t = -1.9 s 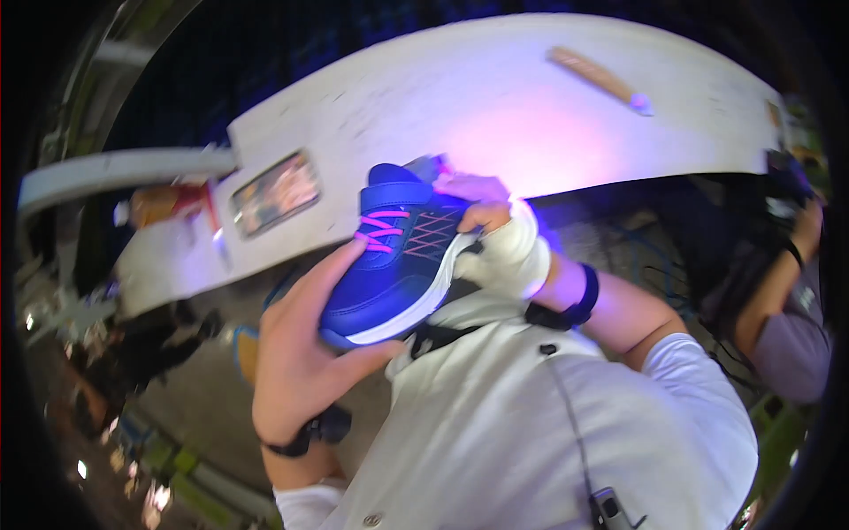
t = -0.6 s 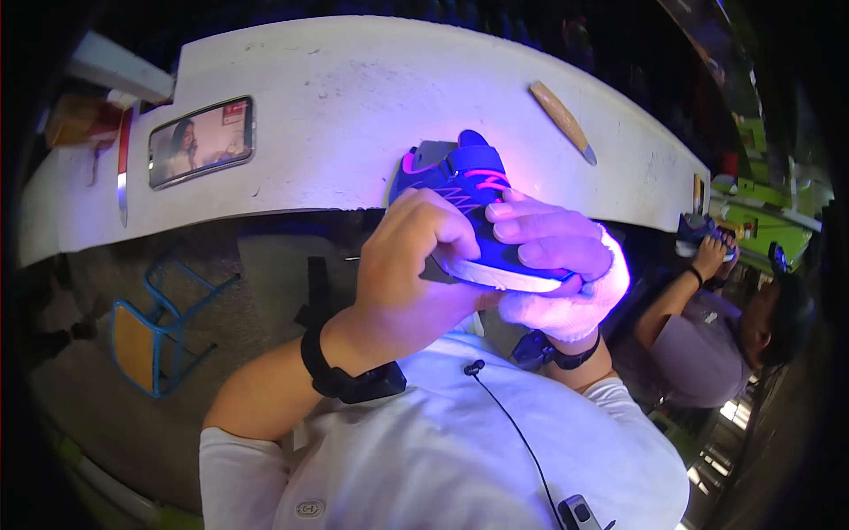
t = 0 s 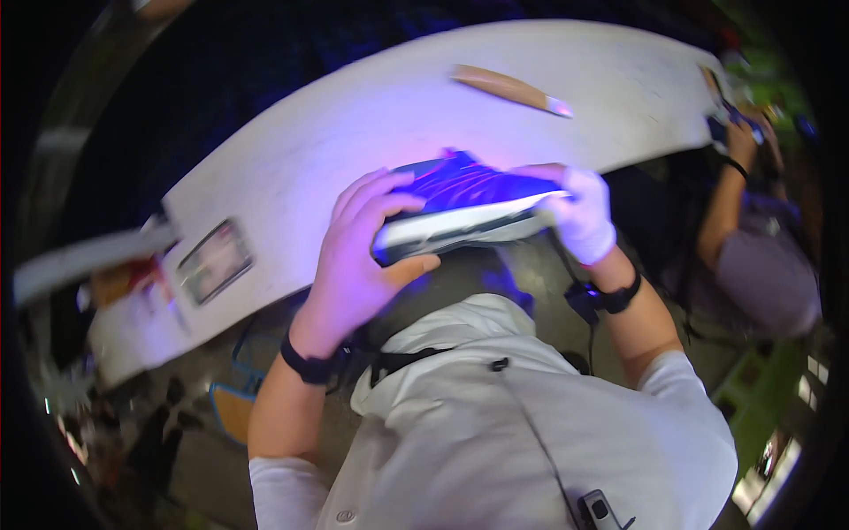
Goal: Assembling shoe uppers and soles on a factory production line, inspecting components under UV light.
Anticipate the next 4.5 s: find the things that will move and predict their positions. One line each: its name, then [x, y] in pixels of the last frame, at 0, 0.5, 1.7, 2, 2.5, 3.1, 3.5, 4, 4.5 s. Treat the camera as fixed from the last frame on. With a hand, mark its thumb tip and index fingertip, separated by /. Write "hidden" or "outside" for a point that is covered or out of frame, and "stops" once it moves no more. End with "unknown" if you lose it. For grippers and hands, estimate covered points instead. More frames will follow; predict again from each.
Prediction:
blue sneaker with pink laces and white sole: [458, 205] [376, 204] [501, 243] [392, 256] [364, 259] hidden hidden hidden hidden
left hand: [431, 259]/[416, 202] [422, 255]/[348, 174] [483, 284]/[456, 202] [420, 366]/[365, 236] [327, 336]/[261, 273] [342, 301]/[306, 271] [355, 290]/[337, 270] [375, 215]/[343, 158] [420, 234]/[375, 195]
right hand: [523, 204]/[518, 165] [373, 231]/[340, 161] [522, 278]/[454, 180] [435, 288]/[421, 175] [453, 214]/[409, 195] unknown

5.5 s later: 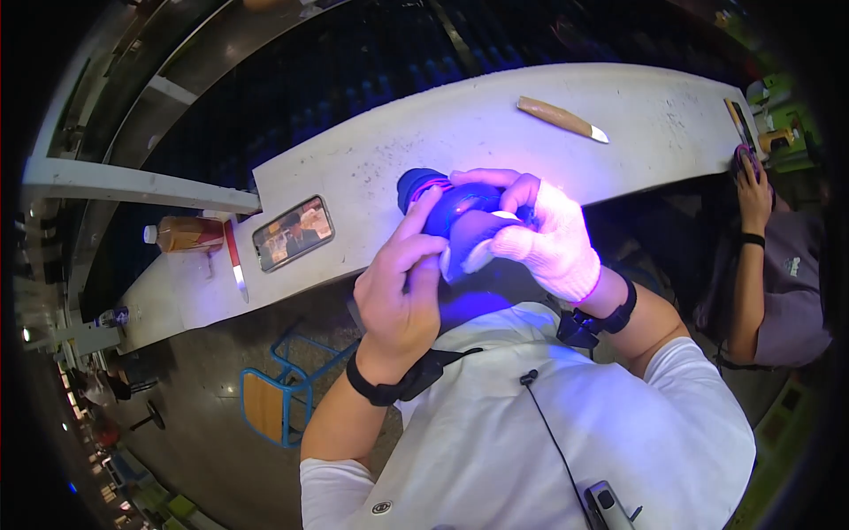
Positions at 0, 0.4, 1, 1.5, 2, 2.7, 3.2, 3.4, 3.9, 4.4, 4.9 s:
blue shoe upper with pink laces: [448, 205] [449, 238] [414, 244] [401, 267] [385, 282] [493, 217] [472, 230] [467, 226] [532, 198] [511, 174] [460, 194]
white and dark shoe sole: [475, 241] [476, 276] [431, 289] [421, 318] [408, 305] [514, 255] [500, 277] [499, 277] [556, 228] [524, 208] [502, 166]
left hand: [446, 248]/[433, 238] [470, 300]/[418, 289] [374, 292]/[387, 266] [434, 337]/[389, 297] [405, 321]/[353, 276] [490, 294]/[478, 232] [513, 280]/[478, 266] [512, 280]/[475, 267] [530, 245]/[518, 215] [493, 233]/[477, 173] [490, 242]/[442, 172]
right hand: [491, 243]/[504, 219] [479, 290]/[501, 254] [448, 300]/[461, 260] [445, 296]/[447, 269] [423, 295]/[423, 274] [513, 296]/[508, 211] [492, 309]/[486, 224] [511, 331]/[496, 239] [580, 225]/[567, 196] [582, 174]/[566, 164] [482, 218]/[448, 148]

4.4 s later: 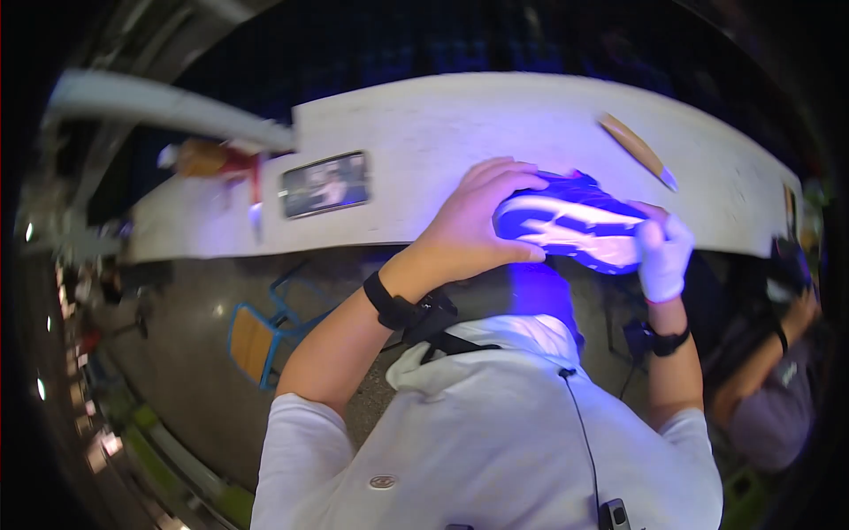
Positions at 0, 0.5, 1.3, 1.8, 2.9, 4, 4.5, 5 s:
blue shoe upper with pink laces: [570, 192] [526, 213] [501, 151] [608, 233] hidden hidden hidden hidden
white and dark shoe sole: [573, 232] [581, 199] [551, 174] [633, 224] hidden hidden hidden hidden
blue shoe upper with pink laces: hidden hidden hidden hidden hidden hidden [455, 160] [445, 174]
left hand: [537, 251]/[540, 185] [536, 266]/[508, 178] [514, 174]/[476, 135] [583, 279]/[588, 204] [451, 263]/[396, 189] [461, 273]/[449, 244] [486, 212]/[475, 156] [496, 223]/[468, 172]
right hand: [638, 213]/[623, 197] [550, 259]/[529, 160] [492, 85]/[476, 83] [637, 244]/[604, 164] unknown

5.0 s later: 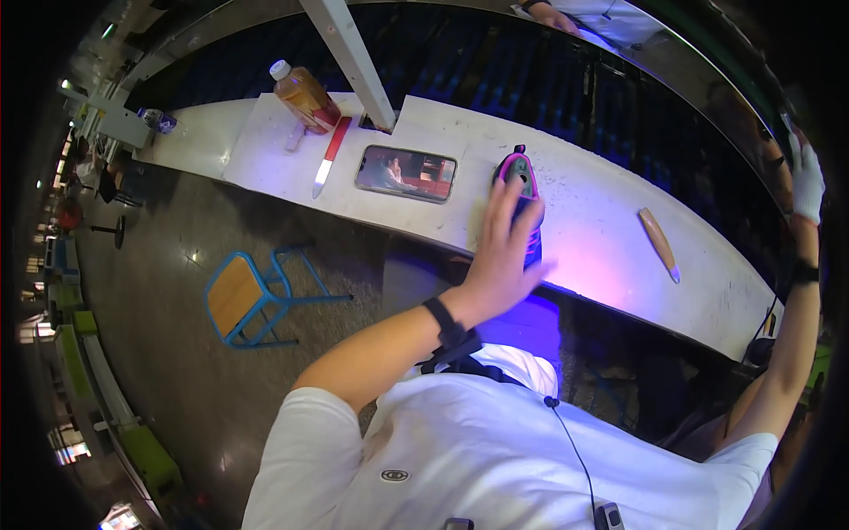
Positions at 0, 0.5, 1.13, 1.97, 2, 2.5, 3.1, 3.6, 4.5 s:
blue shoe upper with pink laces: [523, 205] [564, 198] [573, 246] [556, 272] [557, 269] [497, 259] [487, 266] [462, 273] [577, 273]
white and dark shoe sole: hidden [624, 257] [580, 289] [561, 323] [561, 322] [488, 301] [472, 310] [461, 312] [575, 311]
left hand: [545, 261]/[546, 211] [566, 222]/[564, 176] [558, 295]/[554, 273] [553, 335]/[540, 298] [554, 332]/[545, 292] [495, 303]/[485, 264] [475, 329]/[467, 286] [454, 326]/[433, 235] [536, 325]/[559, 273]
right hand: [796, 146]/[801, 138] [678, 248]/[669, 233] [594, 304]/[600, 287] [552, 339]/[589, 316] [548, 338]/[586, 316] [493, 312]/[519, 283] [497, 310]/[512, 290] [476, 298]/[498, 280] [579, 357]/[613, 280]

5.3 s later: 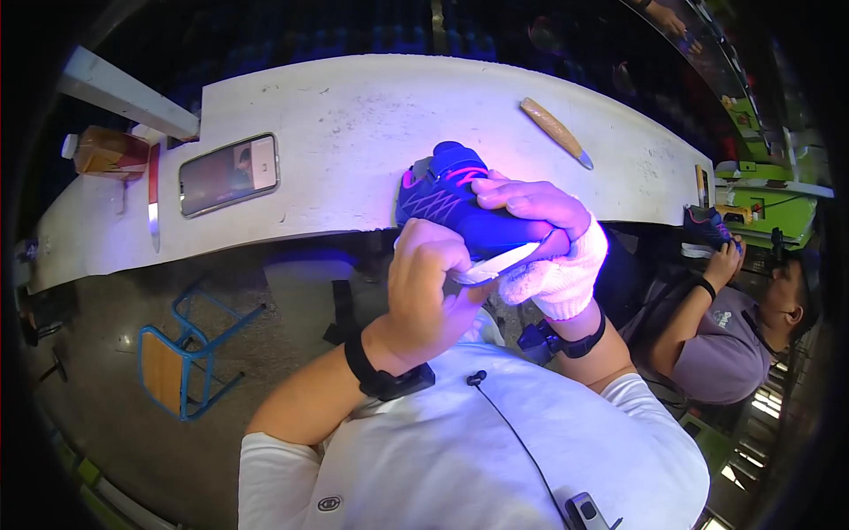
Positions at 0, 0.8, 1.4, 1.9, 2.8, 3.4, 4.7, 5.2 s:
blue shoe upper with pink laces: [471, 212] [482, 192] [427, 148] [441, 117] [397, 188] hidden hidden hidden
white and dark shoe sole: [497, 266] [481, 226] [487, 140] [488, 127] [427, 228] hidden hidden hidden
blue shoe upper with pink laces: hidden hidden hidden hidden hidden hidden [502, 14] [421, 28]
left hand: [501, 272]/[466, 255] [438, 239]/[440, 187] [444, 204]/[410, 123] [455, 135]/[413, 95] [417, 252]/[381, 187] [365, 161]/[339, 105] [376, 164]/[374, 154] [398, 160]/[392, 101]
right hand: [487, 307]/[506, 208] [526, 226]/[529, 186] [506, 98]/[481, 90] [453, 22]/[427, 29] [429, 244]/[456, 149] unknown

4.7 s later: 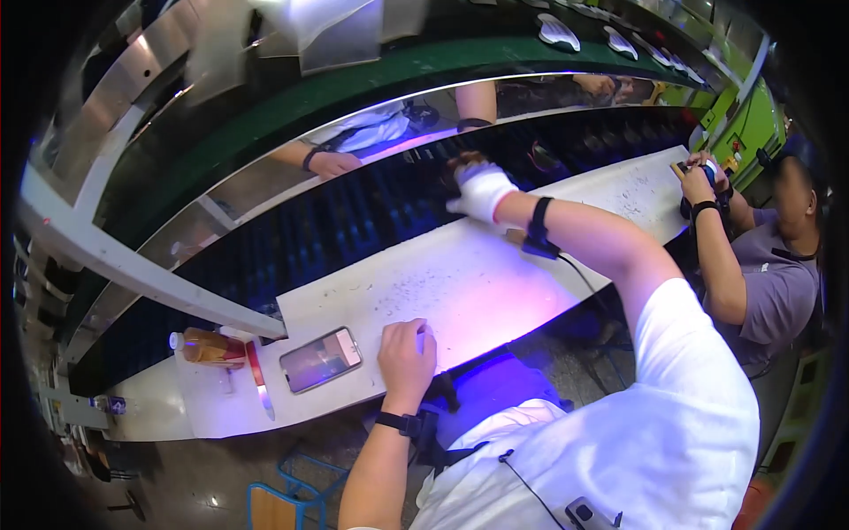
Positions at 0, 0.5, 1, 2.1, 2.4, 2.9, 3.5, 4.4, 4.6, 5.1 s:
blue shoe upper with pink laces: [464, 172] [416, 220] [431, 305] [465, 329] [479, 341] [484, 362] [460, 368] [425, 397] [419, 397] [450, 366]
white and dark shoe sole: hidden hidden hidden [530, 317] [510, 361] [512, 391] [496, 396] [445, 423] [439, 420] [467, 402]
left hand: [428, 332]/[423, 325] [441, 326]/[420, 292] [460, 330]/[413, 305] [475, 339]/[455, 327] [479, 372]/[478, 368] [511, 411]/[474, 405] [478, 405]/[472, 383] [436, 445]/[409, 412] [440, 434]/[388, 396] [466, 429]/[432, 369]
right hand: [449, 201]/[458, 176] [452, 231]/[436, 203] [564, 34]/[567, 34] [574, 301]/[555, 285] [525, 363]/[525, 340] [513, 404]/[528, 370] [491, 414]/[508, 374] [458, 419]/[458, 379] [449, 411]/[450, 385] [475, 393]/[489, 354]

